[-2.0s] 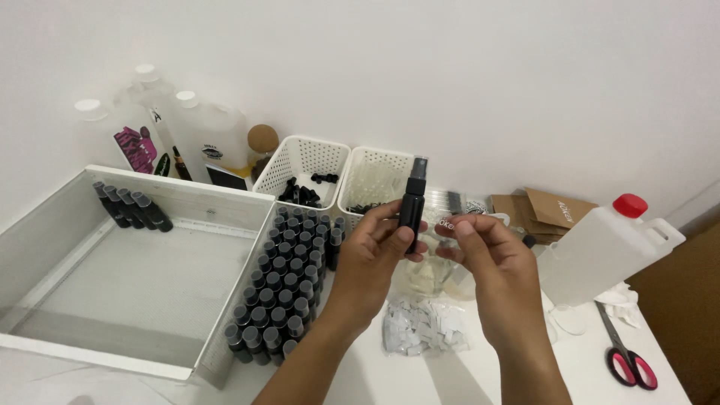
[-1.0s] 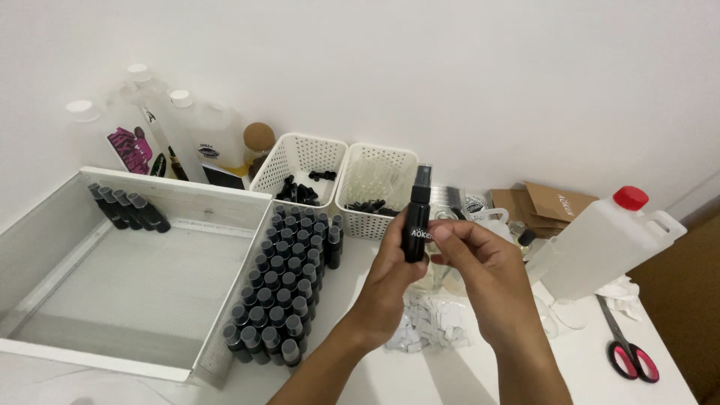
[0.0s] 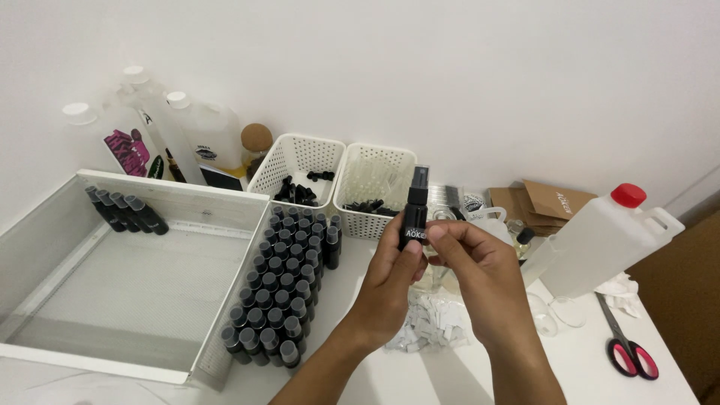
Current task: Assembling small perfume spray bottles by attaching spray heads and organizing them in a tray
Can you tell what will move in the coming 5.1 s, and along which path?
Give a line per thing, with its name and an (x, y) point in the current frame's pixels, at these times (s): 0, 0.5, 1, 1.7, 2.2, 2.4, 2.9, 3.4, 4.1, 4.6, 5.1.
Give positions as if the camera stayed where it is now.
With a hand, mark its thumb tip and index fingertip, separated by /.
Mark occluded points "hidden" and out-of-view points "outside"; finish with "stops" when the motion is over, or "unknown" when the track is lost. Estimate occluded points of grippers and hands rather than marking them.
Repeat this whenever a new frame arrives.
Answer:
left hand: (415, 244)/(421, 206) (415, 244)/(420, 208) (415, 242)/(421, 208) (417, 244)/(419, 206) (424, 246)/(426, 208) (421, 246)/(424, 208) (417, 245)/(423, 210) (417, 243)/(424, 211) (415, 244)/(422, 212) (409, 239)/(417, 211) (410, 247)/(427, 221)
right hand: (433, 230)/(425, 238) (434, 230)/(425, 237) (431, 231)/(424, 238) (436, 233)/(426, 242) (436, 234)/(426, 238) (437, 233)/(426, 242) (436, 234)/(425, 241) (436, 234)/(425, 240) (434, 234)/(423, 240) (443, 228)/(429, 229) (421, 244)/(420, 237)

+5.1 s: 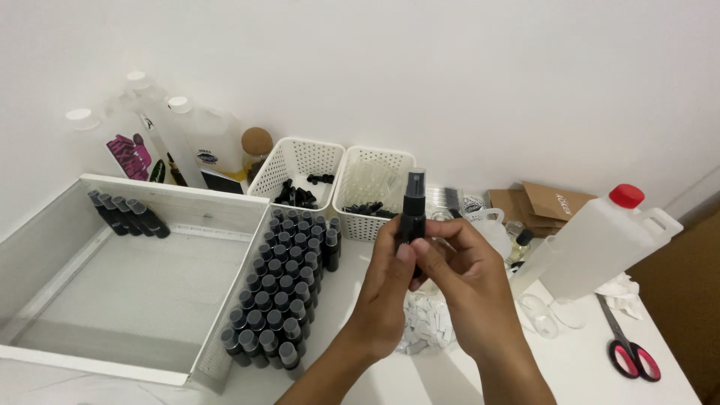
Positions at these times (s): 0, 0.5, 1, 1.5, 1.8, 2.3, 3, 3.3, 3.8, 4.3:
small black spray bottle: (413, 222) (419, 227) (424, 225) (415, 226) (400, 227) (401, 227) (395, 235) (398, 237) (410, 248) (246, 221)
clear sticker with white lettering: (411, 244) (415, 254) (422, 251) (418, 250) (416, 250) (412, 250) (406, 259) (412, 262) (423, 266) hidden
left hand: (407, 247)/(424, 222) (403, 242)/(423, 206) (406, 243)/(427, 207) (396, 241)/(416, 206) (398, 243)/(405, 219) (397, 243)/(408, 223) (385, 231)/(395, 227) (383, 234)/(395, 224) (391, 247)/(387, 271) (253, 222)/(240, 212)
right hand: (417, 245)/(417, 238) (427, 250)/(429, 238) (434, 250)/(429, 223) (417, 247)/(406, 221) (417, 243)/(398, 231) (418, 272)/(395, 225) (398, 262)/(389, 232) (415, 257)/(393, 234) (439, 246)/(409, 244) (452, 240)/(434, 203)

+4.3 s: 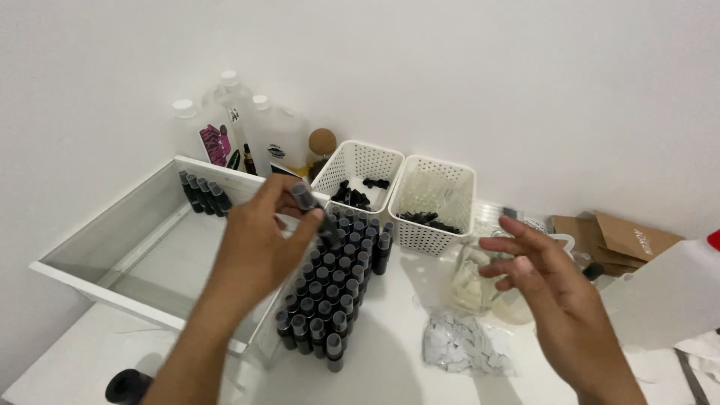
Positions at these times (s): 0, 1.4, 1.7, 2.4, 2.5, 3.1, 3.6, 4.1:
small black spray bottle: (316, 214) (231, 204) stops
left hand: (321, 215)/(311, 205) (205, 193)/(214, 195) (203, 190)/(213, 192) (270, 184)/(275, 162) (325, 215)/(331, 198) (423, 361)/(431, 335) (423, 359)/(427, 341) (420, 359)/(425, 345)
right hand: (519, 260)/(501, 220) (538, 263)/(517, 231) (536, 263)/(516, 231) (539, 269)/(521, 262) (530, 271)/(516, 269) (515, 360)/(507, 360) (501, 355)/(499, 351) (502, 357)/(502, 360)

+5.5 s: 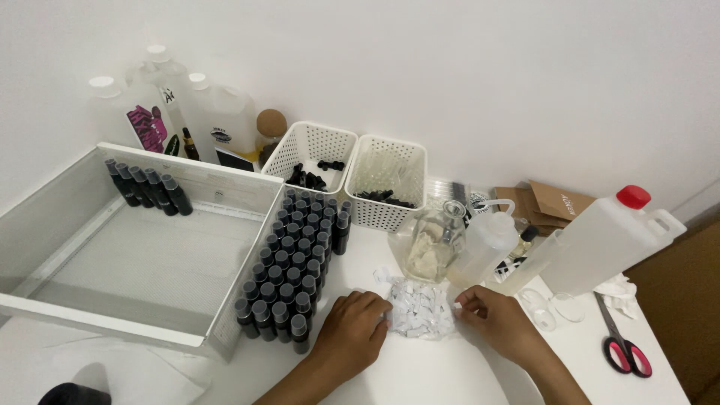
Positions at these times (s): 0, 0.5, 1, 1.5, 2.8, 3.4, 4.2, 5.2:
clear sticker with white lettering: (457, 306) (441, 275) (427, 209) (428, 192) (427, 189) (425, 189) (429, 190) (422, 194)
left hand: (384, 322)/(388, 317) (430, 294)/(430, 282) (423, 206)/(424, 213) (421, 193)/(427, 189) (403, 203)/(428, 186) (409, 198)/(426, 185) (410, 208)/(430, 189) (417, 197)/(424, 189)
right hand: (458, 311)/(459, 311) (455, 283)/(442, 277) (437, 219)/(434, 217) (437, 195)/(435, 197) (430, 195)/(427, 192) (429, 197)/(424, 192) (433, 199)/(426, 195) (425, 201)/(421, 200)

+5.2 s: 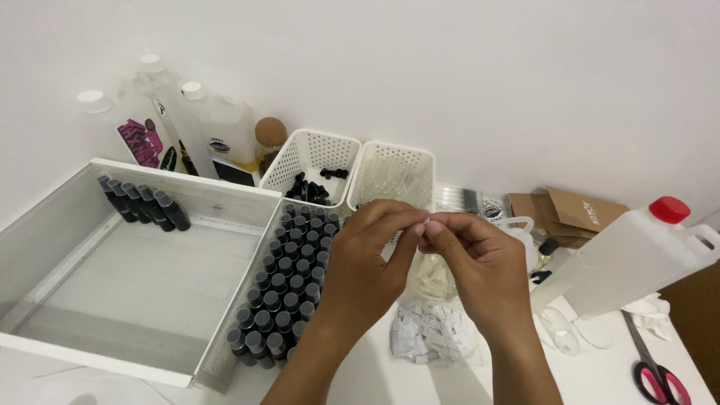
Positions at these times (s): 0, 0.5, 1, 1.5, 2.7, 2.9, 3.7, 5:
clear sticker with white lettering: (426, 219) (420, 219) (418, 219) (386, 212) (418, 227) (420, 229) (462, 220) (503, 217)
left hand: (420, 226)/(427, 215) (416, 221)/(423, 223) (411, 220)/(419, 223) (370, 203)/(380, 210) (394, 220)/(406, 227) (390, 225)/(409, 232) (396, 219)/(396, 203) (334, 241)/(351, 225)
right hand: (430, 226)/(426, 223) (424, 228)/(419, 228) (418, 226)/(413, 230) (431, 279)/(422, 291) (441, 234)/(414, 256) (442, 231)/(418, 255) (473, 220)/(466, 226) (518, 226)/(511, 216)

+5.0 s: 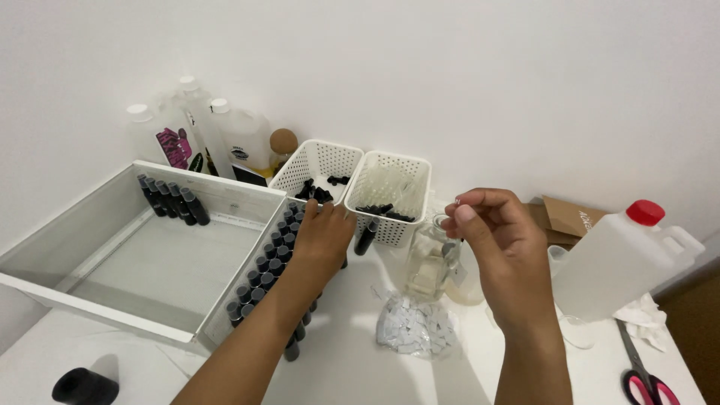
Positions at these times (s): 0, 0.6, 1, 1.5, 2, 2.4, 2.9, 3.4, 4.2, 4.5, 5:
small black spray bottle: (366, 237) (354, 256) (384, 225) (398, 201) (378, 176) (381, 176) (391, 188) (397, 190) stops
clear sticker with white lettering: (454, 204) (454, 203) (462, 198) (456, 200) (442, 192) (415, 199) (403, 202) stops
left hand: (331, 238)/(348, 224) (379, 290)/(388, 269) (370, 245)/(391, 237) (392, 186)/(393, 173) (378, 193)/(380, 175) (369, 185)/(382, 177) (380, 202)/(392, 194) (393, 213)/(410, 190) (403, 212)/(416, 205) (404, 208)/(416, 206) (402, 204)/(417, 201)
right hand: (465, 210)/(462, 203) (463, 210)/(460, 203) (471, 206)/(467, 198) (410, 232)/(440, 188) (401, 212)/(437, 179) (431, 200)/(420, 202) (417, 201)/(408, 206) stops

